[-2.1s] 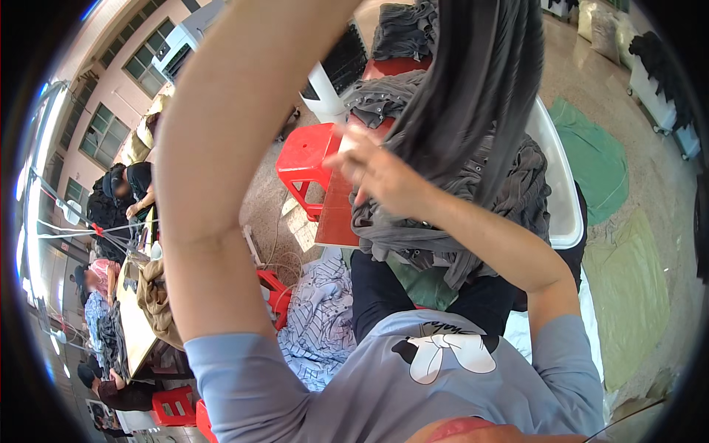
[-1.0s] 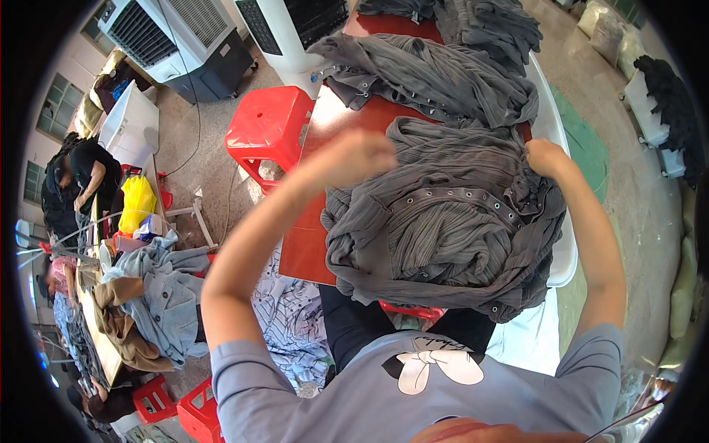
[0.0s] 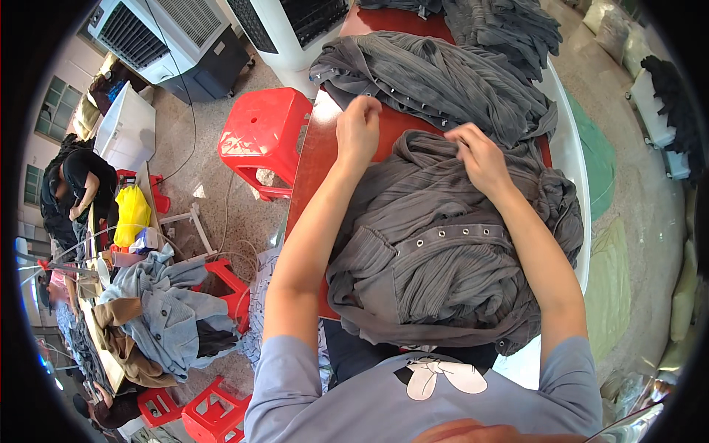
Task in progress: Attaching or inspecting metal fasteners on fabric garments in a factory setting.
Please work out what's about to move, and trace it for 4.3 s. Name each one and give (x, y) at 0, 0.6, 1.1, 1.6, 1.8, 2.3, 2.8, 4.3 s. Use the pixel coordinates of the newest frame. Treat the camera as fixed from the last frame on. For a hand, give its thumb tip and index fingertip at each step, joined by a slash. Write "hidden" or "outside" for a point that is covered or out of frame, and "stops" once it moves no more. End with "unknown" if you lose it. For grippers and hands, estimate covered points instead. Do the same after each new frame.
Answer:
gray ribbed garment with metal hooks: (438, 80) (431, 69) (424, 62) (421, 74) (430, 76) (478, 130) stops
pile of gray ribbed garments: (443, 244) (443, 244) (443, 244) (443, 244) (443, 244) (443, 244) (463, 249) (468, 252)
left hand: (375, 113)/(377, 106) (398, 93)/(398, 101) (393, 97)/(385, 102) (380, 92)/(378, 90) (380, 91)/(376, 88) (386, 103)/(382, 97) (357, 270)/(354, 247) (446, 329)/(468, 315)
right hand: (460, 147)/(452, 139) (442, 104)/(435, 85) (414, 94)/(414, 88) (445, 84)/(447, 84) (482, 88)/(482, 95) (682, 274)/(678, 266) (664, 289)/(662, 281) (579, 440)/(577, 437)

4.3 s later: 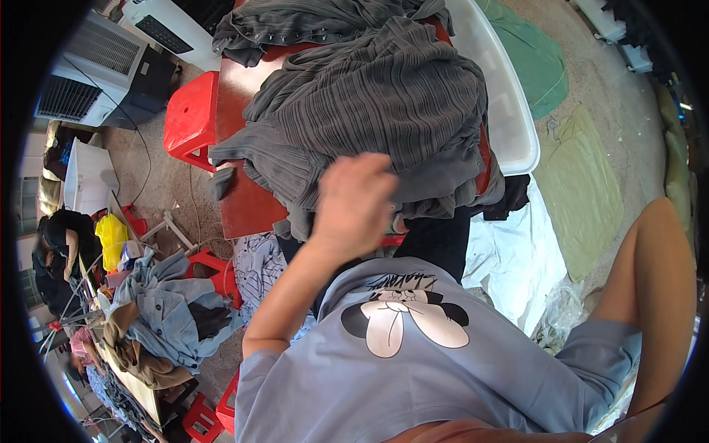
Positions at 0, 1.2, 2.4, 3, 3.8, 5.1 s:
pile of gray ribbed garments: (371, 127) (333, 134) (353, 205) stops
gray ribbed garment with hooks and eyelets: hidden hidden (272, 130) (283, 140) (247, 123) (298, 142)
left hand: (369, 204)/(378, 178) (267, 216)/(257, 183) (254, 208)/(238, 188) (248, 188)/(228, 173) (129, 192)/(122, 181) (277, 207)/(272, 202)
right hand: (578, 293)/(570, 287) (422, 198)/(417, 172) (297, 3)/(289, 3) (305, 122)/(297, 80) outside (320, 218)/(302, 211)

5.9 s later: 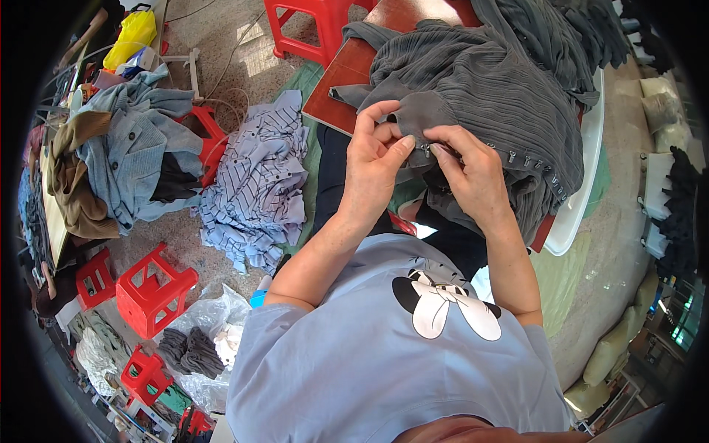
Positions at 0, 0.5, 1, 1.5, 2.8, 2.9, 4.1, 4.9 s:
small black thread snips: (449, 151) (459, 153) (467, 168) (457, 160) (463, 168) (462, 167) (443, 157) (466, 154)
left hand: (410, 140)/(398, 106) (408, 139)/(405, 121) (408, 139)/(405, 122) (411, 141)/(406, 122) (411, 147)/(398, 118) (412, 148)/(398, 118) (414, 149)/(400, 120) (427, 143)/(430, 132)
right hand: (439, 151)/(438, 131) (444, 151)/(448, 147) (446, 165)/(446, 149) (453, 164)/(459, 155) (450, 163)/(455, 155) (447, 164)/(454, 156) (432, 157)/(443, 149) (472, 151)/(470, 148)

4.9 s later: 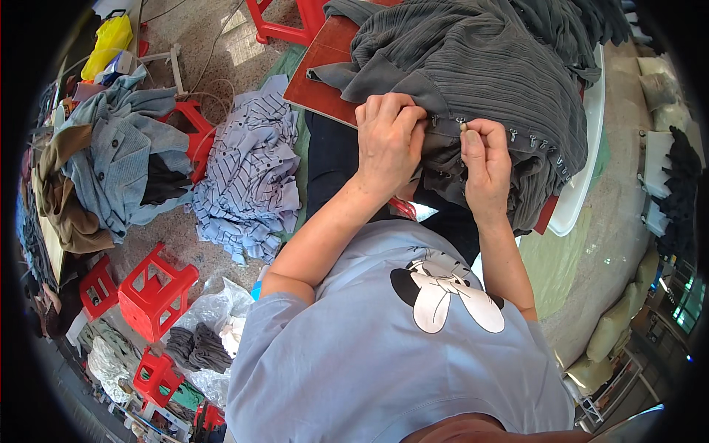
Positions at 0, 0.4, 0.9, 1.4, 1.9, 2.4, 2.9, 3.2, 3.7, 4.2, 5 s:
small black thread snips: (464, 135) (457, 140) (443, 123) (437, 125) (436, 124) (520, 128) (490, 135) (473, 118) (463, 127) (533, 133) (495, 131)
left hand: (421, 124)/(423, 112) (414, 125)/(411, 118) (414, 123)/(414, 117) (417, 126)/(416, 121) (410, 125)/(412, 120) (452, 126)/(458, 116) (448, 114)/(446, 113) (449, 116)/(447, 116) (449, 120)/(451, 119) (363, 76)/(361, 65) (465, 122)/(467, 121)
right hand: (470, 132)/(468, 128) (451, 144)/(464, 136) (450, 132)/(459, 121) (444, 133)/(457, 127) (445, 132)/(457, 126) (505, 124)/(510, 114) (484, 137)/(494, 127) (476, 127)/(485, 123) (467, 134)/(481, 131) (519, 126)/(525, 119) (497, 139)/(505, 129)

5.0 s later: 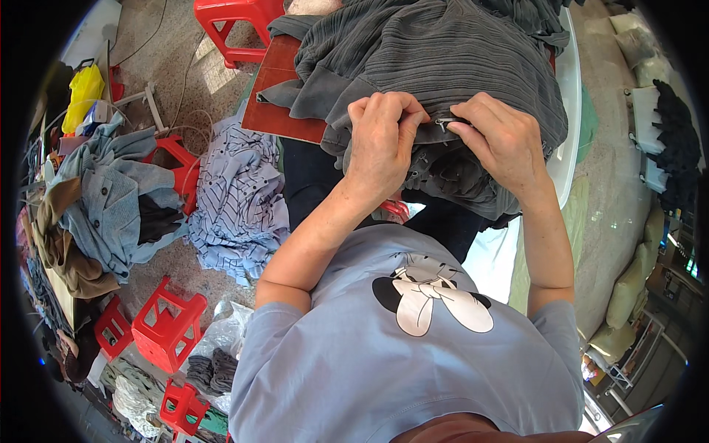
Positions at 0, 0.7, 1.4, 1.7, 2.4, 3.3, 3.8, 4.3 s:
gray ribbed garment with hooks and eyelets: (427, 64) (425, 64) (442, 66) (454, 61) (454, 59) (454, 61) (460, 65) (470, 67)
small black thread snips: (452, 120) (508, 117) (487, 125) (487, 131) (489, 117) (465, 127) (519, 127) (501, 132)
left hand: (420, 117)/(420, 115) (430, 159)/(429, 165) (446, 121)/(449, 111) (445, 127)/(450, 113) (446, 110)/(446, 109) (448, 119)/(452, 117) (475, 147)/(480, 133) (464, 123)/(464, 118)
right hand: (456, 127)/(463, 115) (491, 116)/(494, 104) (483, 130)/(492, 119) (480, 130)/(490, 121) (485, 123)/(493, 112) (471, 132)/(479, 126) (504, 123)/(507, 114) (496, 136)/(506, 126)

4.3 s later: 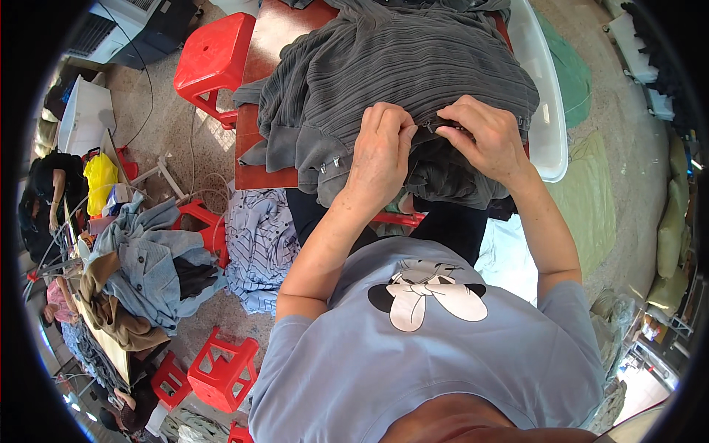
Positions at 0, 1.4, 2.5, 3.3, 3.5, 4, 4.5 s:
gray ribbed garment with hooks and eyelets: (393, 75) (398, 73) (396, 79) (400, 80) (398, 78) (396, 93) (384, 97)
small black thread snips: (446, 124) (477, 115) (499, 108) (490, 124) (485, 124) (476, 153) (435, 154)
left hand: (409, 129)/(406, 125) (430, 125)/(435, 116) (463, 243)/(459, 234) (456, 244)/(441, 242) (377, 150)/(390, 152) (244, 153)/(258, 154) (391, 180)/(392, 171)
right hand: (443, 129)/(449, 116) (465, 115)/(468, 104) (488, 104)/(484, 97) (475, 124)/(475, 114) (474, 126)/(476, 107) (465, 158)/(470, 147) (430, 160)/(431, 143)

